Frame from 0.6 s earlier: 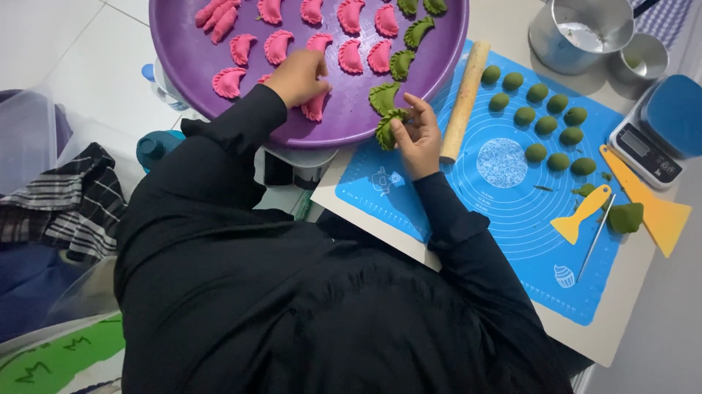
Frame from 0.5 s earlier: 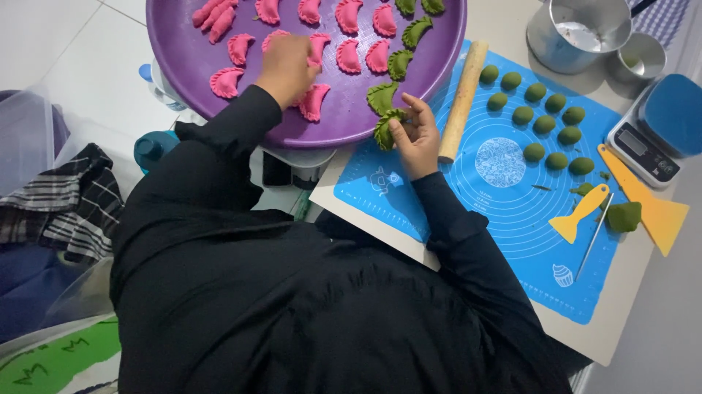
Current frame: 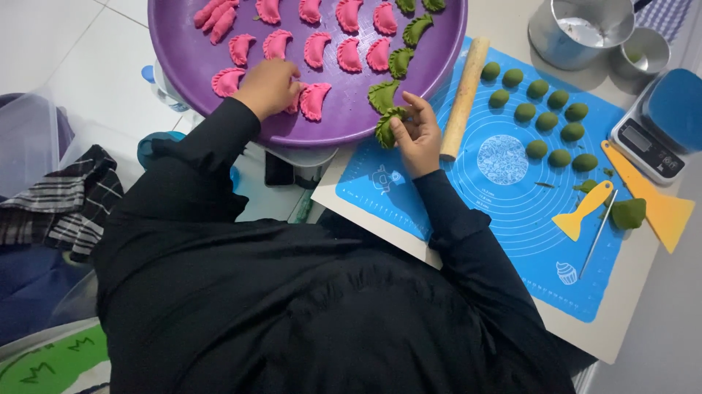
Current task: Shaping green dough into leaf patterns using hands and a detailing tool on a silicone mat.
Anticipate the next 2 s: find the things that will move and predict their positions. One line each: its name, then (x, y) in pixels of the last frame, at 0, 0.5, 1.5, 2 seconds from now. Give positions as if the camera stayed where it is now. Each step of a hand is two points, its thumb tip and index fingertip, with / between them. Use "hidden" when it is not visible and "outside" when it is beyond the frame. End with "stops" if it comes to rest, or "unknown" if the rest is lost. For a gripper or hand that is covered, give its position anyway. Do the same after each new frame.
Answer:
green crimped dumpling: (387, 128) (386, 122) (347, 105) (356, 99)
left hand: (300, 83)/(296, 77) (396, 132)/(403, 111) (356, 98)/(345, 86) (364, 93)/(352, 82)

